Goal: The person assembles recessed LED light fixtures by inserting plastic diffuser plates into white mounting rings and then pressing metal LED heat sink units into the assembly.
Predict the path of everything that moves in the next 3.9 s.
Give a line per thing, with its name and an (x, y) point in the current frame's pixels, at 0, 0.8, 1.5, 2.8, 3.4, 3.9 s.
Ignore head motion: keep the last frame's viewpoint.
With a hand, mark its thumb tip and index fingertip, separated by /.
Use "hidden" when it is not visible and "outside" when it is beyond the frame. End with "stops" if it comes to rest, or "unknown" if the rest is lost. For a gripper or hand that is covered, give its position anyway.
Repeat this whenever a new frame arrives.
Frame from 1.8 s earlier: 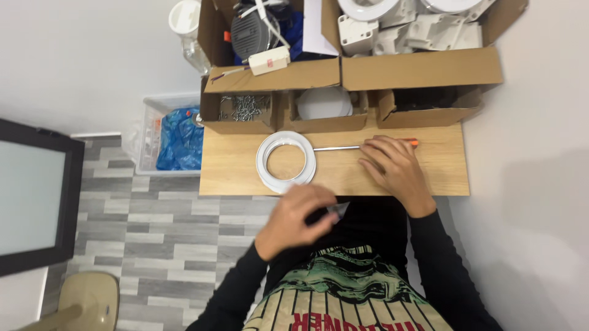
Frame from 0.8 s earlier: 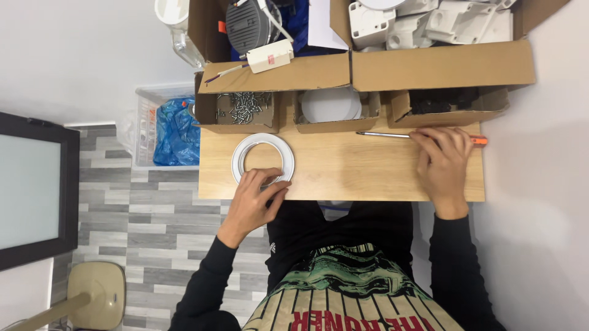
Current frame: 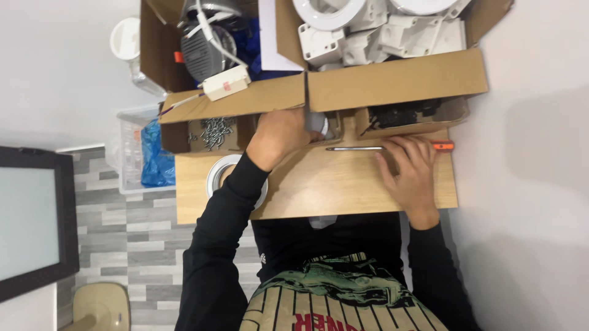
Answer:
white mounting ring: (236, 183) (236, 183) (236, 183) (295, 195) (322, 192) (321, 192)
frosted round diffuser plate: (316, 121) (299, 146) (356, 178) (372, 170) (329, 190) (320, 193)
left hand: (324, 133)/(305, 110) (312, 164)/(314, 161) (197, 52)/(172, 40) (313, 218)/(287, 184) (336, 218)/(306, 173) (327, 219)/(296, 175)
right hand: (377, 154)/(382, 143) (375, 158)/(378, 148) (365, 180)/(374, 158) (383, 170)/(403, 150) (337, 187)/(343, 164) (329, 189)/(328, 171)

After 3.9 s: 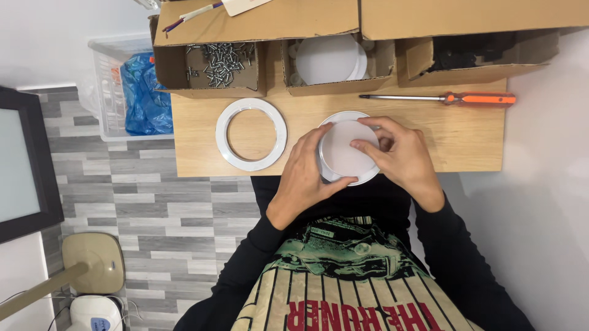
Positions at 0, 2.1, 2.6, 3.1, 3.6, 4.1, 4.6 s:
gray finned LED heat sink: hidden outside (265, 16) (317, 83) (362, 142) (354, 145) (349, 146)
left hand: (355, 178)/(324, 127) outside unknown
right hand: (359, 144)/(359, 124) (365, 139)/(369, 131) (363, 139)/(368, 133) (387, 137)/(385, 128) (396, 138)/(400, 107) (372, 141)/(379, 117) (363, 146)/(369, 126)

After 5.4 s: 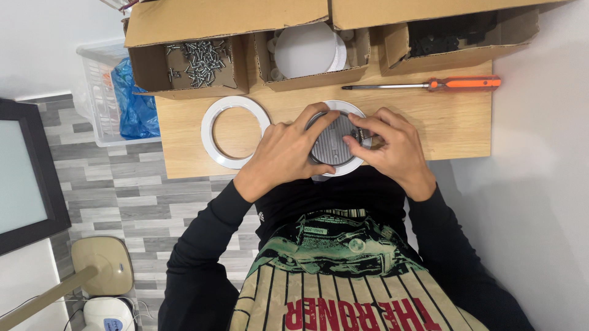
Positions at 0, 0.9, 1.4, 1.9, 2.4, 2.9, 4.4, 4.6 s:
white mounting ring: (335, 139) (339, 137) (355, 151) (369, 165) (374, 162) (380, 146) (291, 162) (273, 163)
frosted round diffuser plate: hidden hidden hidden hidden hidden hidden (292, 164) (273, 164)
gray finned LED heat sink: (332, 138) (339, 139) (343, 154) (351, 163) (357, 160) (356, 143) hidden hidden
left hand: (331, 176)/(336, 114) (358, 160)/(356, 113) (366, 181)/(363, 122) (361, 187)/(363, 122) (366, 182)/(367, 123) (374, 175)/(354, 100) (239, 164)/(260, 133) (221, 157)/(240, 136)
right hand: (345, 138)/(349, 119) (355, 139)/(364, 115) (394, 166)/(388, 113) (339, 222)/(387, 120) (361, 217)/(389, 115) (373, 187)/(386, 100) (352, 152)/(341, 121) (347, 157)/(335, 122)

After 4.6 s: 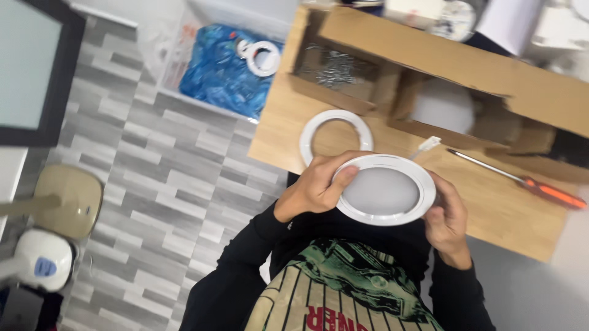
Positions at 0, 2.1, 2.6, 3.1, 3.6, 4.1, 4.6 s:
white mounting ring: (383, 189) (239, 46) stops
frosted round diffuser plate: (381, 190) (238, 46) stops
gray LED heat sink with white driver: hidden hidden hidden hidden (514, 189) (461, 186) (474, 193)
left hand: (352, 165)/(375, 155) outside unknown
right hand: (437, 211)/(430, 175) (403, 197)/(411, 182) (410, 199)/(411, 187) (410, 199)/(411, 189) (495, 249)/(485, 199) (424, 264)/(430, 225) (493, 198)/(496, 195)

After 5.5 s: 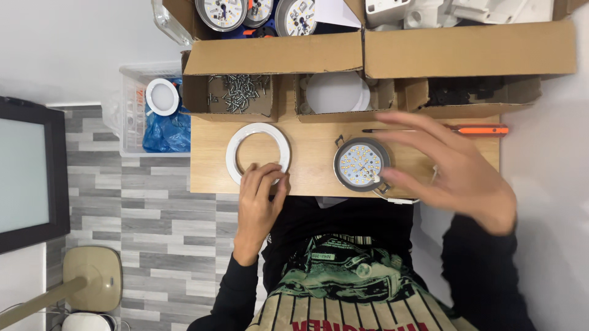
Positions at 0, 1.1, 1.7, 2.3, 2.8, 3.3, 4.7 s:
white mounting ring: (258, 154) (287, 163) (293, 162) (295, 161) (296, 163) (296, 163) (315, 161)
gray LED heat sink with white driver: (361, 164) (361, 164) (361, 164) (361, 164) (361, 164) (361, 164) (377, 168)
frosted round diffuser plate: (334, 93) (334, 93) (319, 93) (325, 144) (294, 163) (295, 162) (314, 159)
left hand: (284, 177)/(283, 177) (283, 178)/(267, 156) (305, 192)/(276, 157) (299, 189)/(264, 152) (304, 195)/(271, 158) (304, 196)/(270, 158) (315, 189)/(303, 165)
right hand: (385, 174)/(375, 134) (321, 101)/(330, 101) (316, 102)/(333, 108) (358, 140)/(361, 136) (317, 154)/(306, 145) (317, 153)/(308, 143) (393, 196)/(393, 192)

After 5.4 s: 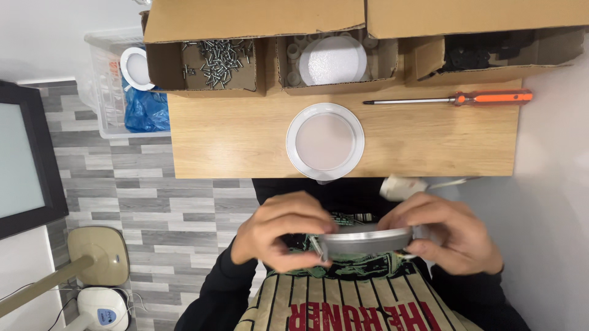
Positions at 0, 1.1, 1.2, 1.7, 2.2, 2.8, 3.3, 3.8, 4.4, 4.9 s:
white mounting ring: (325, 142) (325, 142) (325, 142) (325, 142) (325, 142) (325, 142) (334, 140) (339, 147) (364, 183) (377, 186)
gray LED heat sink with white driver: (364, 241) (329, 142) (328, 141) (327, 140) (328, 140) (333, 140) (341, 139) (345, 146) (367, 187) (380, 189)
left hand: (326, 261)/(328, 231) (315, 149)/(311, 120) (315, 148)/(311, 122) (314, 150)/(310, 123) (316, 150)/(312, 122) (330, 154)/(344, 129) (351, 167)/(357, 122) (353, 172)/(357, 131) (360, 215)/(357, 148) (367, 223)/(369, 151)
right hand: (414, 248)/(400, 226) (342, 151)/(345, 121) (343, 150)/(344, 122) (340, 151)/(341, 124) (342, 151)/(343, 124) (341, 152)/(344, 125) (348, 152)/(357, 133) (399, 123)/(380, 118) (355, 224)/(374, 147) (338, 248)/(392, 146)

